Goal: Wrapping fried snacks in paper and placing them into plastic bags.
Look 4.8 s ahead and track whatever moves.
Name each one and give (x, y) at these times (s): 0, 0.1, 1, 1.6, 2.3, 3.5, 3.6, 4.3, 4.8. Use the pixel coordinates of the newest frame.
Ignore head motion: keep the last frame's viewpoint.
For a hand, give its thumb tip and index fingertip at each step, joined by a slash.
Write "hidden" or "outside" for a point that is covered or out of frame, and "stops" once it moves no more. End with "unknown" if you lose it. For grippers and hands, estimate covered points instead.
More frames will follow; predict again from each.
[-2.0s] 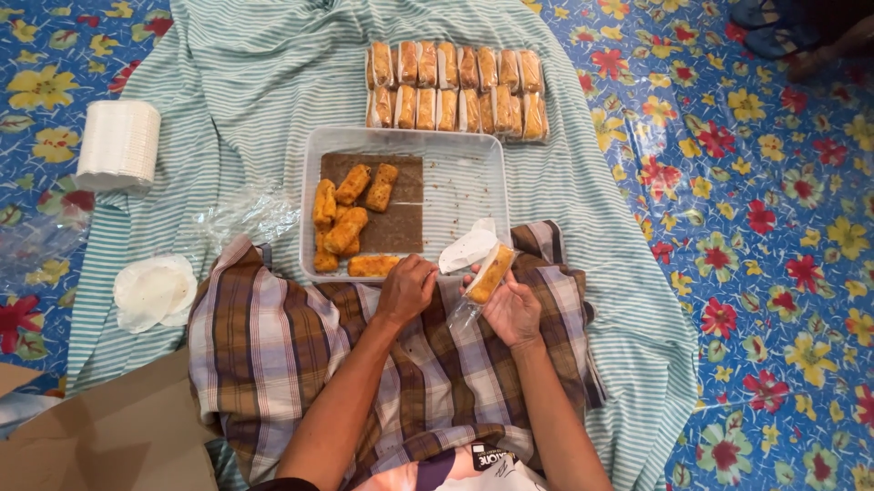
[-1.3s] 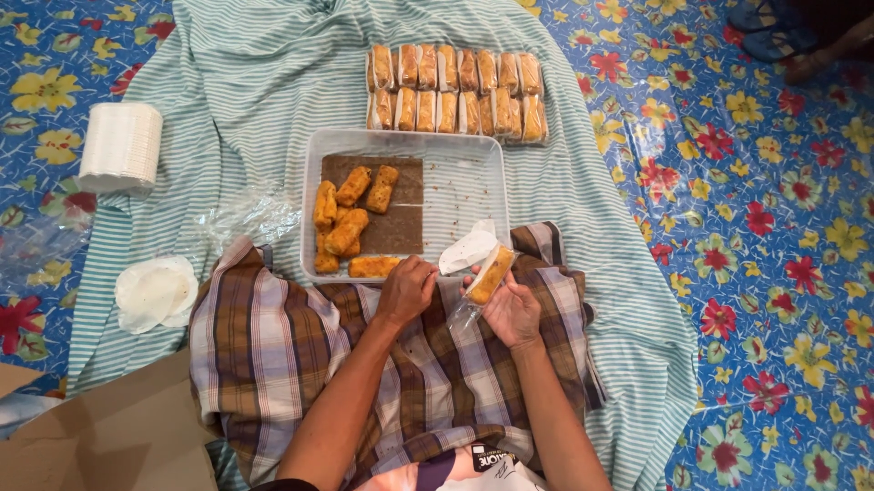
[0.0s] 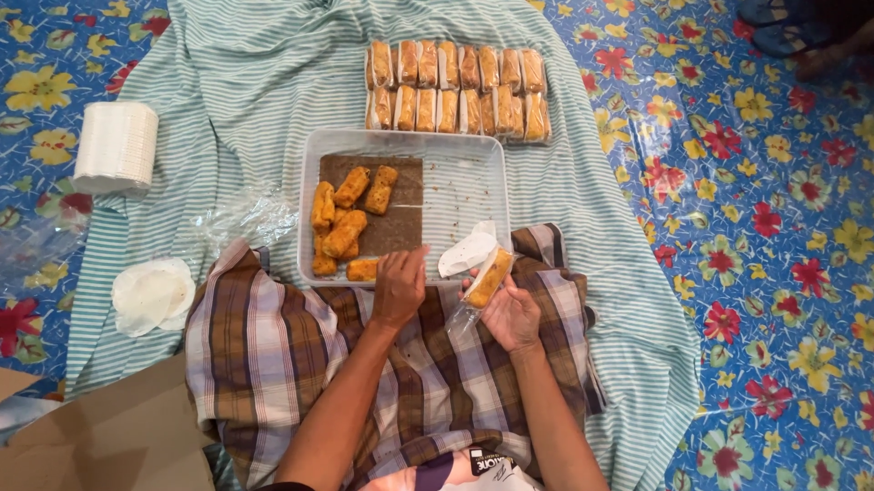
fried snack in paper liner and clear plastic bag: (488, 277) (490, 277) (536, 273) (531, 269) (544, 265) (545, 266) (543, 266) (532, 269) (532, 268)
left hand: (422, 264)/(428, 252) (422, 261)/(426, 242) (435, 242)/(425, 248) (428, 242)/(417, 256) (418, 246)/(414, 256) stops
right hand: (511, 288)/(492, 258) (512, 288)/(493, 259) (567, 283)/(539, 254) (561, 277)/(532, 251) (573, 273)/(540, 246) (572, 274)/(538, 247) (572, 274)/(538, 247) (559, 276)/(532, 251) (562, 273)/(533, 249)

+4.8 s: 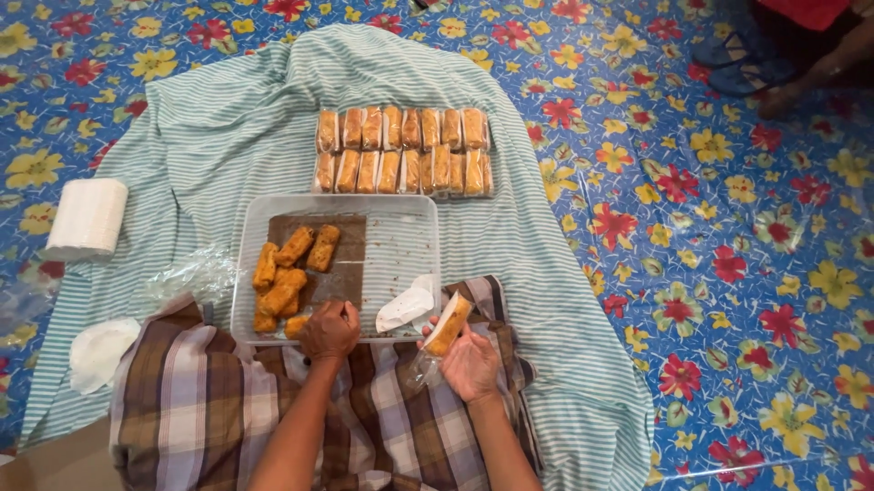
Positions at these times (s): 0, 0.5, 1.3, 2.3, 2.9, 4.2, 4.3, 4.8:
fried snack in paper liner and clear plastic bag: (447, 326) (449, 326) (421, 295) (421, 298) (391, 306) (409, 315) stops
left hand: (348, 302)/(342, 317) (349, 303)/(344, 317) (335, 291)/(332, 285) (328, 345)/(325, 327) (345, 344)/(340, 323) (345, 367)/(333, 367) (347, 371)/(329, 355) (353, 356)/(350, 354)
right hand: (473, 332)/(451, 306) (473, 332)/(456, 306) (444, 314)/(434, 274) (398, 341)/(436, 277) (386, 345)/(416, 286) (390, 350)/(440, 295) (390, 351)/(443, 295) (381, 351)/(432, 297)

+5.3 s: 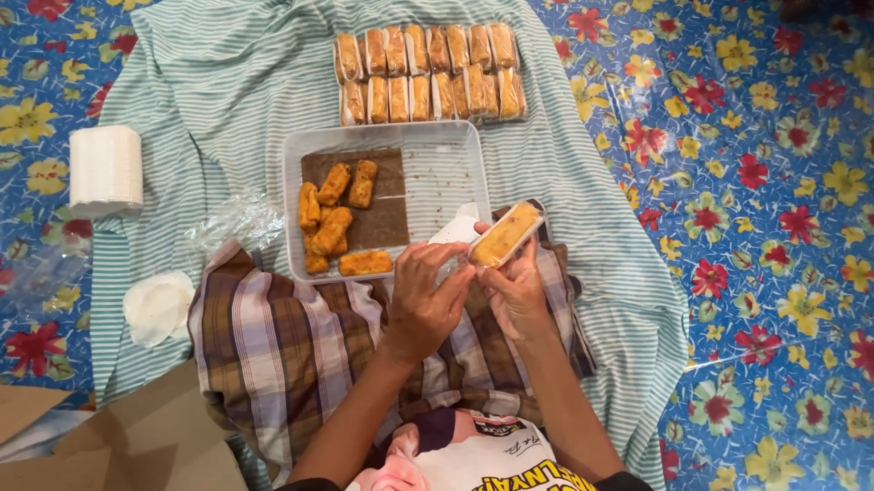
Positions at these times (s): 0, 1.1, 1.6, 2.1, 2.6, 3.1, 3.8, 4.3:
fried snack in paper liner and clear plastic bag: (505, 235) (518, 236) (514, 237) (511, 238) (509, 238) (520, 234) (521, 234) (486, 255)
left hand: (473, 271)/(474, 271) (461, 287)/(460, 289) (474, 280)/(470, 262) (467, 276)/(472, 274) (474, 279)/(479, 283) (468, 290)/(469, 284) (466, 300)/(460, 307) (439, 278)/(469, 259)
right hand: (477, 273)/(520, 221) (486, 272)/(532, 219) (481, 275)/(525, 223) (477, 274)/(522, 223) (476, 273)/(516, 225) (486, 270)/(530, 213) (488, 271)/(529, 213) (466, 307)/(489, 230)

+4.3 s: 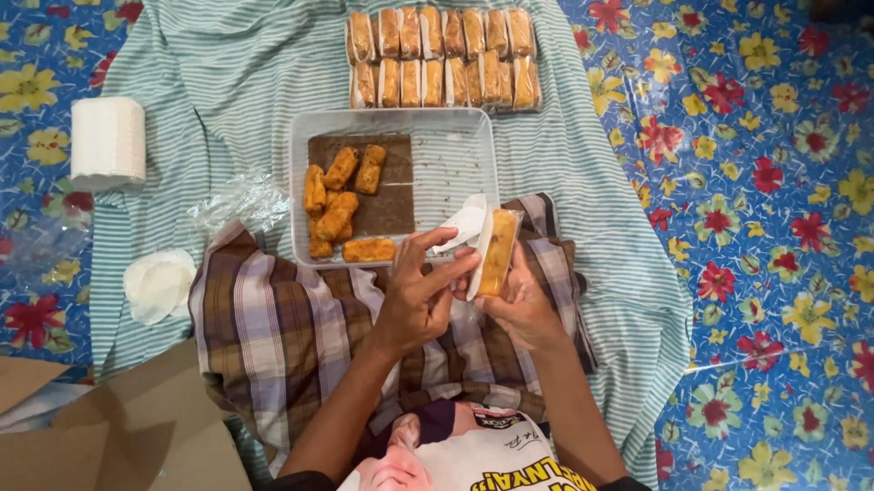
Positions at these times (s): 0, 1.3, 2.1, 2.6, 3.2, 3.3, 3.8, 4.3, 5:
fried snack in paper liner and clear plastic bag: (494, 254) (479, 290) (482, 297) (480, 306) (479, 314) (477, 315) (471, 324) (473, 327) (476, 319)
left hand: (445, 275)/(477, 258) (445, 283)/(483, 291) (412, 273)/(471, 270) (419, 264)/(453, 244) (446, 283)/(458, 270) (449, 284)/(458, 276) (432, 285)/(448, 284) (438, 297)/(458, 286) (441, 286)/(451, 273)
right hand: (470, 306)/(497, 227) (483, 345)/(471, 264) (485, 350)/(470, 265) (490, 361)/(466, 277) (491, 369)/(461, 286) (492, 372)/(460, 289) (485, 378)/(453, 294) (489, 381)/(456, 297) (492, 368)/(460, 289)

